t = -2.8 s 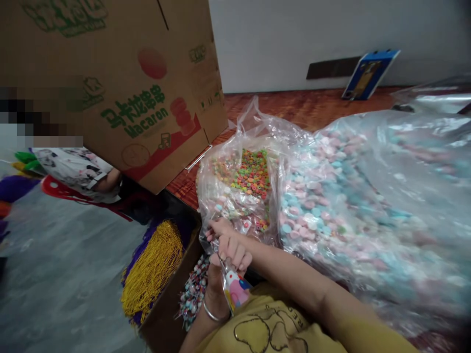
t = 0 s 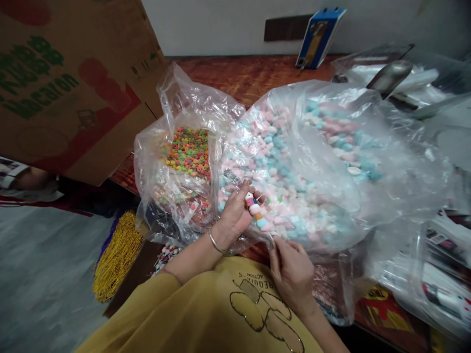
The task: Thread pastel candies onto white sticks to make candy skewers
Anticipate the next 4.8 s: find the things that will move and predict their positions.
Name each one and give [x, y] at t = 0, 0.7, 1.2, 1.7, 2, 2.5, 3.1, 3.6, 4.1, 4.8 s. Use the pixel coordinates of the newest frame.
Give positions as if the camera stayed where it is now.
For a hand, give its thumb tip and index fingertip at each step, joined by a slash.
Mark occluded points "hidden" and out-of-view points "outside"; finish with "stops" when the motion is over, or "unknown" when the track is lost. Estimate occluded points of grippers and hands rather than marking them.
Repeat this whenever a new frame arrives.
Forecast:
candy skewer on white stick: [257, 213] [262, 214] [264, 212] [266, 212] [266, 214] [273, 206] [269, 211] [278, 200] [282, 196] [284, 199]
clear printed candy wrapper: [241, 188] [251, 196] [255, 198] [262, 200] [263, 202] [269, 195] [263, 200] [278, 198] [282, 196] [284, 199]
left hand: [252, 178]/[250, 185] [260, 183]/[260, 192] [260, 180]/[260, 180] [270, 192]/[272, 193] [273, 197]/[274, 196] [285, 203]/[285, 210] [283, 191]/[276, 198] [298, 222]/[299, 221] [293, 223]/[303, 226] [288, 223]/[293, 224]
right hand: [272, 245]/[267, 242] [271, 241]/[265, 245] [280, 247]/[274, 241] [278, 236]/[271, 248] [277, 240]/[270, 247] [281, 234]/[276, 242] [277, 240]/[270, 235] [286, 235]/[276, 240] [288, 233]/[281, 244] [293, 237]/[279, 246]

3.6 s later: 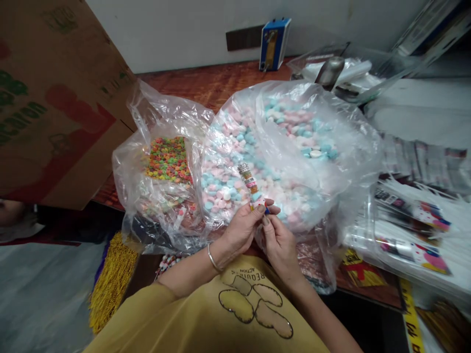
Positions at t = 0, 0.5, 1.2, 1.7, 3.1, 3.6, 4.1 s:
candy skewer on white stick: [252, 190] [255, 186] [256, 188] [249, 188] [253, 199] [258, 216] [282, 221]
clear printed candy wrapper: [252, 188] [255, 186] [256, 188] [249, 188] [253, 199] [258, 216] [282, 219]
left hand: [268, 205]/[272, 206] [263, 206]/[275, 209] [260, 208]/[268, 209] [263, 210]/[261, 218] [267, 219]/[269, 219] [266, 241]/[258, 240] [287, 247]/[280, 246]

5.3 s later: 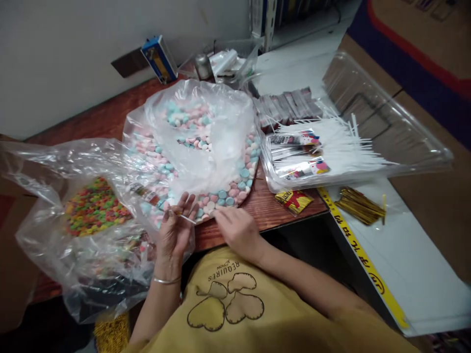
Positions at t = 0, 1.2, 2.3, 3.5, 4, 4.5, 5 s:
candy skewer on white stick: [168, 208] [209, 206] [187, 197] [168, 229] outside hidden hidden
clear printed candy wrapper: [166, 207] [209, 206] [186, 195] [167, 227] outside hidden hidden
plastic bag of pastel candies: [193, 155] [164, 165] stops
gold twist tie: hidden hidden [191, 217] [175, 256] hidden hidden hidden
left hand: [173, 210]/[176, 210] [196, 221]/[205, 216] [187, 217]/[191, 216] [149, 254]/[158, 226] outside [133, 333]/[131, 326] [141, 231]/[142, 225]
right hand: [217, 216]/[214, 214] [203, 218]/[195, 214] [196, 217]/[192, 222] [180, 254]/[181, 264] [159, 269]/[159, 259] [177, 254]/[181, 253] [154, 243]/[153, 244]

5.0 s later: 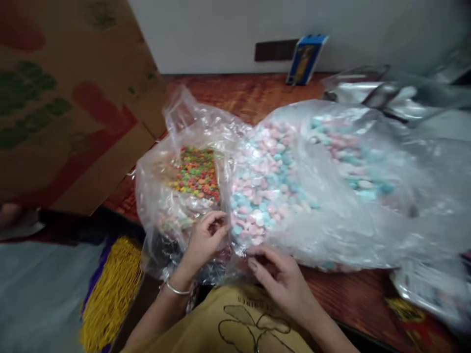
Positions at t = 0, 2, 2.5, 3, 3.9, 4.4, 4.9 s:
plastic bag of bright multicolored candies: [191, 183] [193, 191] hidden hidden [183, 178] [182, 183] [181, 197]
left hand: [228, 226]/[227, 217] [171, 189]/[153, 174] unknown
right hand: [252, 261]/[245, 257] [233, 246]/[228, 246] [235, 243]/[231, 245] [234, 242]/[228, 242] [229, 243]/[224, 239] [238, 209]/[232, 207] [240, 213]/[234, 206]

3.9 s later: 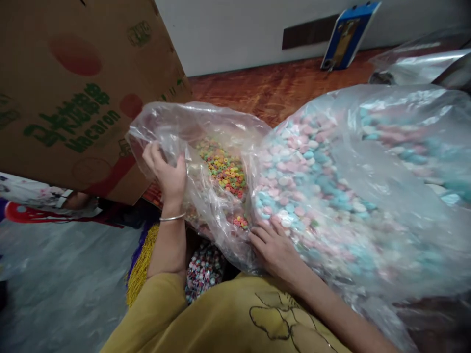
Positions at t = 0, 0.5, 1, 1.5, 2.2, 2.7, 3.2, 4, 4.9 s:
plastic bag of pastel candies: [357, 191] [357, 191] [357, 191] [357, 191] [357, 191] [357, 191] [357, 191] [376, 204] [364, 208]
plastic bag of bright multicolored candies: [210, 176] [210, 181] [209, 194] [209, 192] [215, 181] stops
left hand: [188, 154]/[170, 143] [235, 218]/[234, 215] [239, 221]/[240, 223] [243, 208]/[246, 211] [245, 206]/[248, 206] outside [278, 278]/[282, 252] [398, 242]/[419, 225] [338, 242]/[340, 238]
right hand: [254, 243]/[248, 238] [263, 209]/[257, 207] [266, 213]/[258, 206] [263, 213]/[256, 206] [262, 214]/[257, 206] [264, 214]/[258, 206] [310, 236]/[310, 219] [304, 250]/[300, 256] [406, 248]/[384, 245]

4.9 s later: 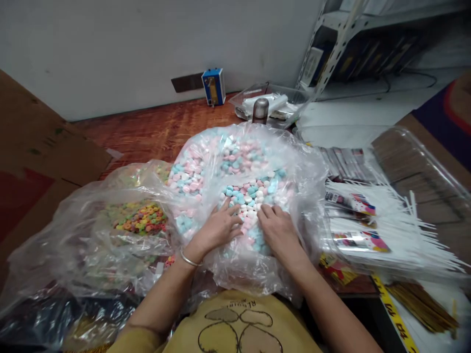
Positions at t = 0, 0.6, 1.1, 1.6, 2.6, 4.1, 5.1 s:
plastic bag of pastel candies: [247, 201] [246, 197] [240, 190] [241, 202] [238, 203] [240, 199] [240, 199]
small bunch of white sticks: hidden hidden hidden hidden hidden [409, 154] [231, 243]
left hand: [240, 233]/[241, 230] [258, 224]/[262, 230] [265, 220]/[264, 233] [275, 255]/[272, 263] [283, 269]/[289, 239] [274, 267]/[285, 251] [217, 256]/[222, 246]
right hand: [267, 219]/[260, 222] [276, 227]/[275, 217] [253, 220]/[245, 214] [264, 235]/[253, 211] [332, 268]/[313, 256] [402, 175]/[381, 176] [254, 246]/[249, 250]

